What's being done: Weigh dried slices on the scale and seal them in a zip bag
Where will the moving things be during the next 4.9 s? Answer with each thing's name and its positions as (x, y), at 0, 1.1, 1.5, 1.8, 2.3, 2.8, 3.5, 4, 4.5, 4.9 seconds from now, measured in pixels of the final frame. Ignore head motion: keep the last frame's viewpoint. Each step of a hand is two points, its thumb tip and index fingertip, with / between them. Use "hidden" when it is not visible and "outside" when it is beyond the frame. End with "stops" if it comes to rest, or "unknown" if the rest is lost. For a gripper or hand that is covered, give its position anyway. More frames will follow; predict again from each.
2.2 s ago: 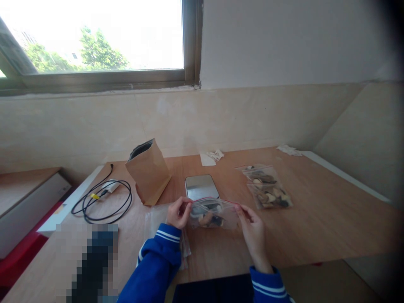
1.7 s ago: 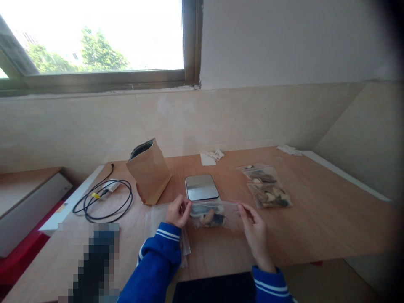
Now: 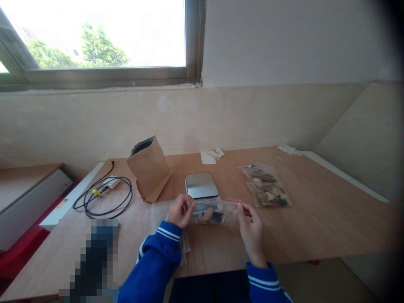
right hand: (239, 207)/(238, 206) (234, 208)/(234, 207) (233, 207)/(233, 206) (228, 208)/(227, 204) (227, 208)/(224, 205) stops

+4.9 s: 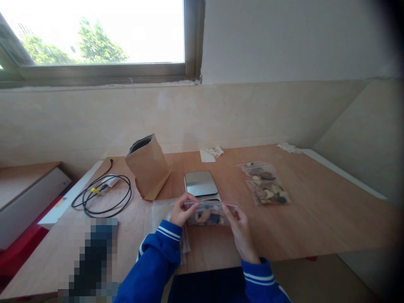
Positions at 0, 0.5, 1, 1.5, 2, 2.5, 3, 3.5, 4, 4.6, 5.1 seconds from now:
left hand: (199, 203)/(197, 204) (201, 205)/(199, 206) (201, 206)/(198, 208) (203, 208)/(201, 205) (203, 208)/(201, 208) (203, 207)/(201, 207) (206, 211)/(203, 208) (206, 211)/(202, 211) stops
right hand: (224, 207)/(221, 204) (219, 209)/(217, 205) (219, 208)/(219, 205) (218, 210)/(217, 204) (215, 210)/(215, 207) (215, 209)/(214, 205) (211, 211)/(208, 208) (210, 210)/(207, 211) stops

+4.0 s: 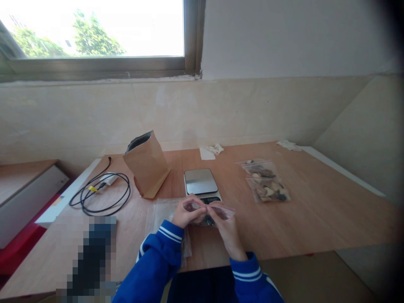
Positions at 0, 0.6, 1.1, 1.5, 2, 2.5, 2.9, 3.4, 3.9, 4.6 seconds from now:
clear zip bag of dried slices: (205, 216) (205, 216) (205, 215) (204, 216) (205, 216) (207, 215) (208, 216) (253, 203) (272, 201) (277, 198)
brown paper pouch: (147, 165) (147, 165) (147, 165) (147, 165) (147, 165) (147, 165) (147, 165) (147, 165) (147, 165) (155, 165)
left hand: (207, 210)/(203, 209) (206, 208)/(203, 208) (205, 209)/(202, 209) (205, 208)/(200, 210) (203, 205)/(199, 210) (190, 194)/(198, 207) (187, 194)/(198, 210) (180, 194)/(199, 202) (164, 186)/(134, 184) (155, 185)/(145, 179)
right hand: (209, 208)/(207, 209) (208, 207)/(207, 207) (208, 208)/(206, 210) (208, 208)/(206, 209) (214, 206)/(206, 208) (231, 203)/(209, 208) (232, 203)/(217, 210) (282, 195)/(267, 204) (283, 195)/(293, 186) (245, 201)/(241, 188)

